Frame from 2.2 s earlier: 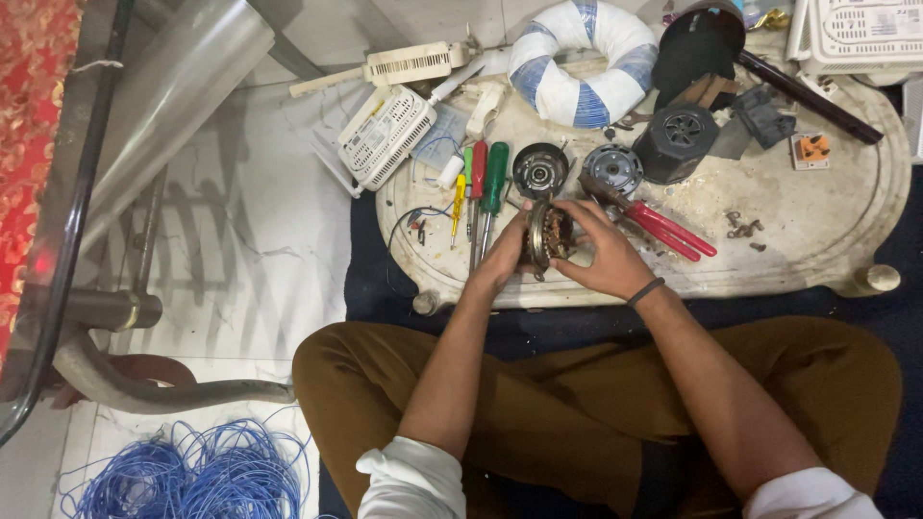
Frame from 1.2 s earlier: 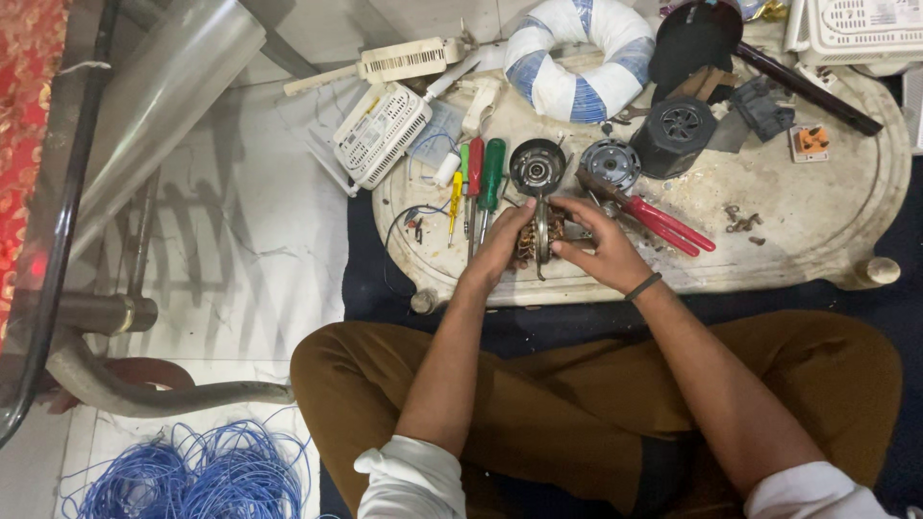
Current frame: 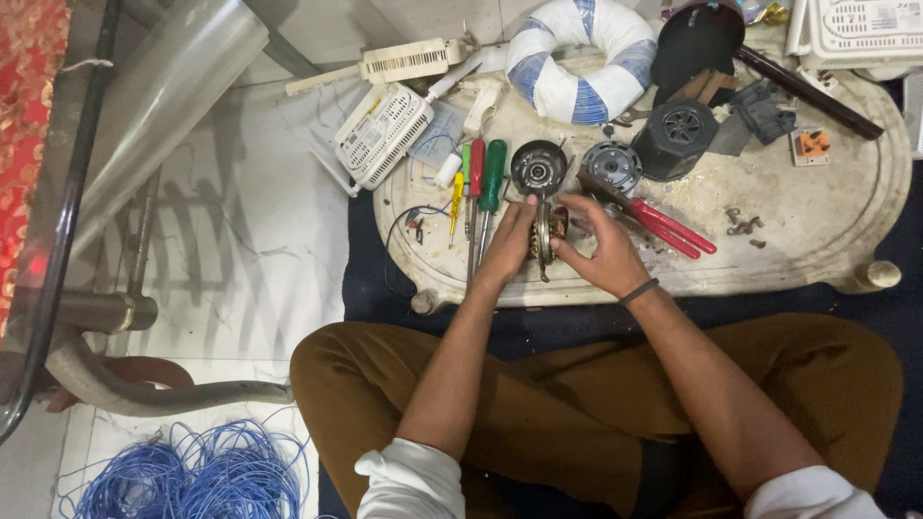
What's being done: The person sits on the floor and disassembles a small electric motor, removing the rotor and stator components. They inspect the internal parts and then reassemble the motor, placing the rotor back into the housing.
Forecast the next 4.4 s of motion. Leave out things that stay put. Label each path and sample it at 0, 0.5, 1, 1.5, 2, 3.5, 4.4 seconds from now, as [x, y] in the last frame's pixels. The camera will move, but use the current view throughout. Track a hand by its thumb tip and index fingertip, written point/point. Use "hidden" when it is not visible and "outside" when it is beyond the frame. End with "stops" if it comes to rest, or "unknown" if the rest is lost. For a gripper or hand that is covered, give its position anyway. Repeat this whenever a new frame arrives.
round motor stator with copper windings: [544, 235] [546, 236] [547, 237] [545, 237] [545, 235] [535, 237] [519, 228]
left hand: [529, 200]/[538, 210] [535, 202]/[540, 218] [539, 202]/[541, 217] [536, 204]/[541, 217] [536, 203]/[542, 215] [515, 203]/[524, 221] [494, 199]/[526, 200]
right hand: [554, 244]/[561, 199] [559, 242]/[564, 232] [563, 237]/[569, 229] [561, 240]/[564, 232] [565, 237]/[565, 235] [539, 272]/[545, 205] [550, 260]/[560, 231]

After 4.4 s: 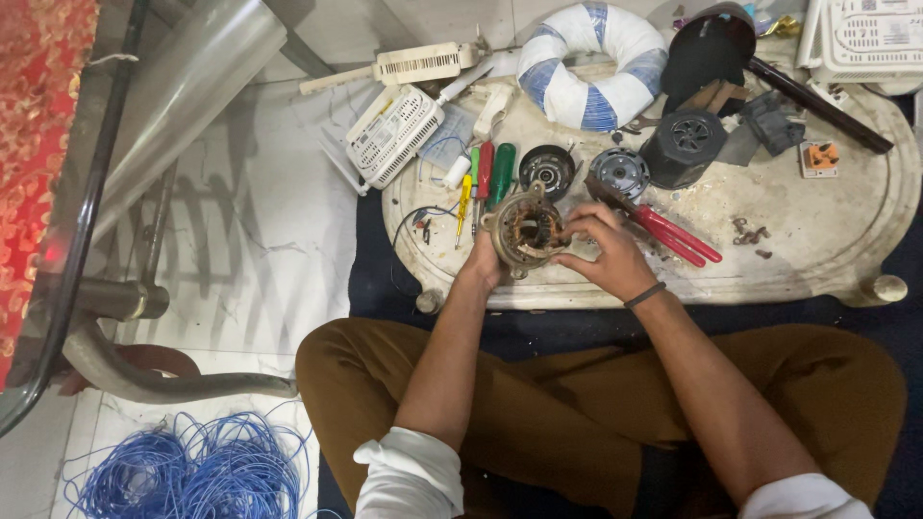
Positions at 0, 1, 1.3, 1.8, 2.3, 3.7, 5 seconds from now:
round motor stator with copper windings: [526, 231] [524, 230] [524, 230] [524, 227] [530, 229] [530, 232] [552, 241]
left hand: [503, 202]/[534, 203] [493, 207]/[524, 206] [497, 209]/[523, 205] [495, 213]/[522, 207] [501, 208]/[530, 205] [498, 210]/[526, 209] [571, 246]/[553, 208]
right hand: [556, 261]/[567, 234] [555, 263]/[560, 244] [558, 258]/[563, 243] [563, 262]/[558, 249] [564, 255]/[562, 242] [571, 247]/[569, 239] [583, 221]/[598, 235]

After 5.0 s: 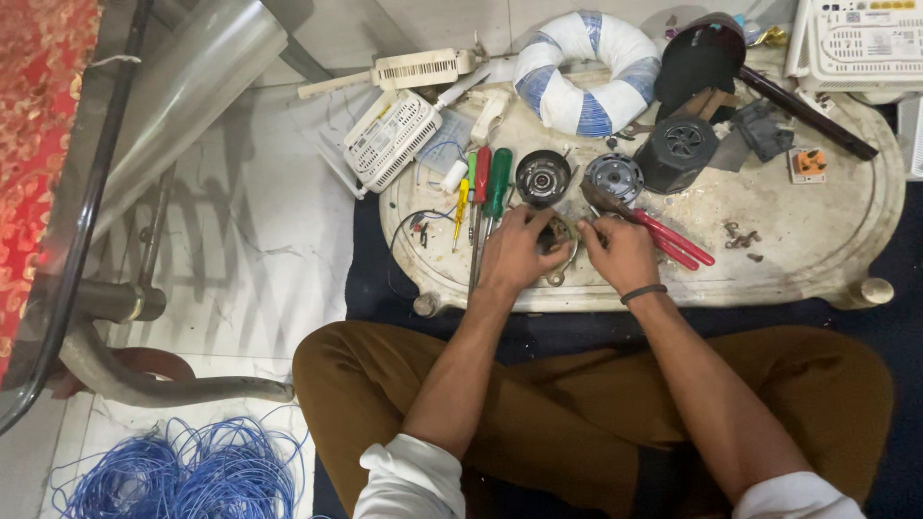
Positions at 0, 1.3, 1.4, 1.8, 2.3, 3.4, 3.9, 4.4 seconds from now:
left hand: [569, 247]/[551, 210] [521, 218]/[525, 196] [520, 219]/[524, 196] [541, 225]/[545, 203] [556, 236]/[565, 216] [554, 232]/[563, 210] [560, 235]/[570, 210] [553, 228]/[558, 200]
right hand: [580, 223]/[595, 236] [631, 199]/[636, 196] [629, 200]/[634, 196] [616, 207]/[619, 199] [589, 229]/[588, 219] [648, 193]/[704, 149] [645, 187]/[716, 153] [660, 179]/[740, 152]

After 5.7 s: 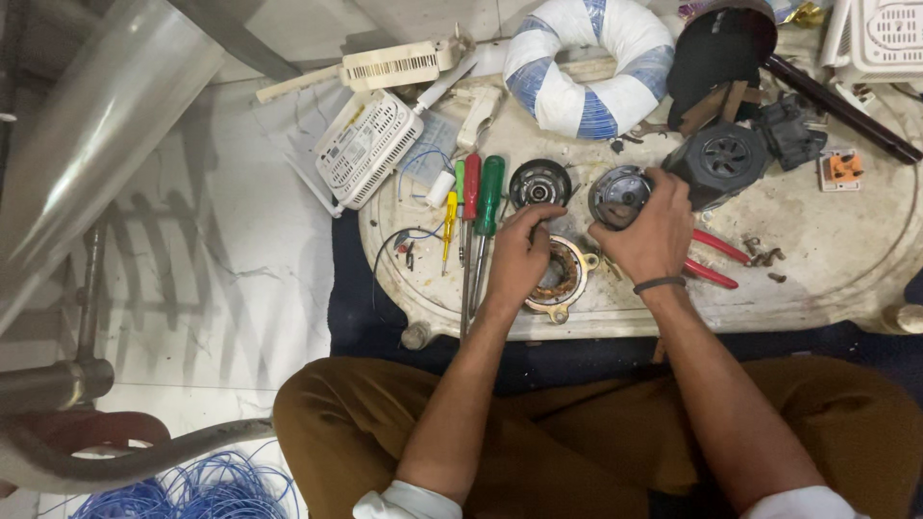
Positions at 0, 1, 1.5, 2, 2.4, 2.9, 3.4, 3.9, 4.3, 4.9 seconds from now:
round grey metal motor cover: [622, 198] [589, 210] [595, 213] [585, 208] [606, 222] stops
white capacitor with yellow wires: hidden [623, 204] [625, 187] [660, 170] [578, 233] [533, 259] [562, 284] [585, 269] [594, 276] [591, 279]
left hand: [542, 227]/[559, 208] [579, 241]/[578, 185] [580, 251]/[588, 197] [583, 236]/[557, 179] [565, 232]/[556, 183] [526, 214]/[532, 208] [563, 257]/[559, 251] [526, 231]/[528, 208] [544, 245]/[544, 233] [553, 234]/[550, 229]
right hand: [596, 226]/[656, 170] [628, 206]/[620, 180] [621, 209]/[620, 202] [653, 188]/[681, 165] [587, 245]/[590, 193] [579, 252]/[580, 223] [564, 265]/[561, 239] [616, 232]/[604, 223] [619, 230]/[614, 225] [615, 234]/[610, 229]

